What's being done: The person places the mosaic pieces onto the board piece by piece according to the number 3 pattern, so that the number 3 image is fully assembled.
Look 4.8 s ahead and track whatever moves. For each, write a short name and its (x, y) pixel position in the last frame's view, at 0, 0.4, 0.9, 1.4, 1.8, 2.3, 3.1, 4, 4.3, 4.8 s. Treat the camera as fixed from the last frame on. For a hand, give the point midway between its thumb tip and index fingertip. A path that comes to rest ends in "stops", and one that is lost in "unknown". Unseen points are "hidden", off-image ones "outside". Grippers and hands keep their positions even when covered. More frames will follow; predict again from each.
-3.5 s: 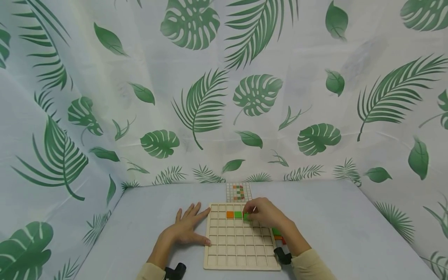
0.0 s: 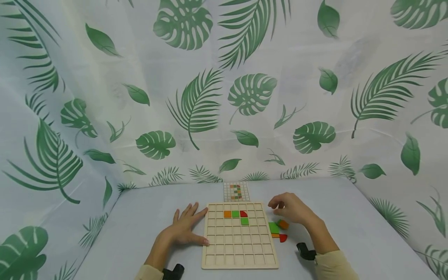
orange square tile: (283, 225) (283, 225) (283, 225) (283, 224) (283, 222) (284, 224) (268, 208) (255, 211) (251, 215) (247, 220)
right hand: (278, 210) (283, 213) (287, 218) (288, 224) (289, 224) (290, 224) (275, 208) (261, 208) (258, 212) (254, 216)

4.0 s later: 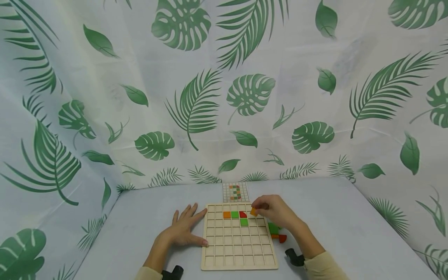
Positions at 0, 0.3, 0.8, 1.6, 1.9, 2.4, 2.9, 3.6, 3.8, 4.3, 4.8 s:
orange square tile: (254, 212) (250, 215) (247, 220) (245, 229) stops
right hand: (261, 209) (258, 212) (253, 217) (251, 225) (251, 226) (252, 229) (252, 230) (252, 229) (253, 226) (257, 219) (267, 214)

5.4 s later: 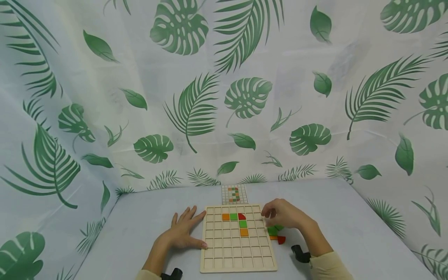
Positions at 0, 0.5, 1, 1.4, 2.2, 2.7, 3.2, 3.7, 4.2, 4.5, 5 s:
green square tile: (273, 233) (273, 233) (271, 231) (271, 231) (261, 215) (253, 210) (237, 208) (231, 208) (231, 214) (230, 216) (228, 219)
right hand: (271, 221) (276, 228) (278, 231) (278, 231) (266, 213) (258, 208) (241, 206) (235, 206) (234, 211) (234, 214) (233, 216)

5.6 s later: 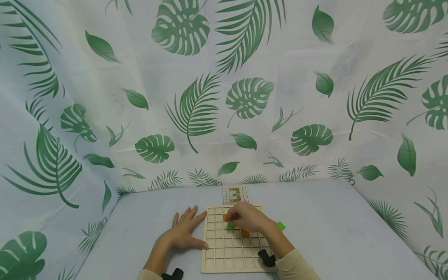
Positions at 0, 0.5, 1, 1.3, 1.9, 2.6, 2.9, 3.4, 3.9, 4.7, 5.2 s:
green square tile: (230, 226) (233, 229) (236, 233) stops
right hand: (235, 222) (238, 226) (241, 230) (242, 230) (243, 233) (242, 227) (244, 224) (255, 220) (268, 218) (277, 226) (278, 228)

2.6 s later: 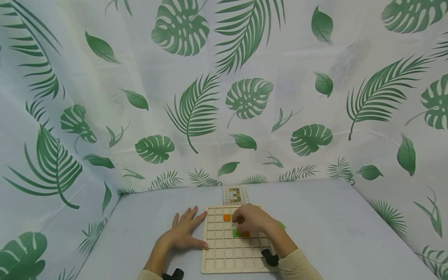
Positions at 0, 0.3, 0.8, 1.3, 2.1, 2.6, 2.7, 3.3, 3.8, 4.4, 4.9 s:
green square tile: hidden hidden (271, 229) (271, 229) (271, 229) (271, 229) (271, 229) (271, 228) (271, 227) (271, 226) (265, 216)
right hand: (242, 227) (244, 224) (255, 220) (268, 218) (277, 226) (278, 228) (278, 228) (278, 228) (279, 228) (279, 226) (273, 217)

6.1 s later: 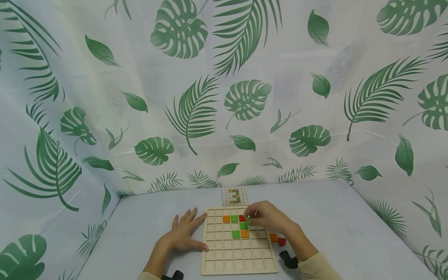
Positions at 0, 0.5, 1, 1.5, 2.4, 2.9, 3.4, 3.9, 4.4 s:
green square tile: (247, 221) (244, 228) (244, 234) (246, 242) stops
right hand: (254, 220) (250, 226) (250, 232) (251, 239) (252, 242) (253, 242) (258, 226) (276, 225) (286, 233)

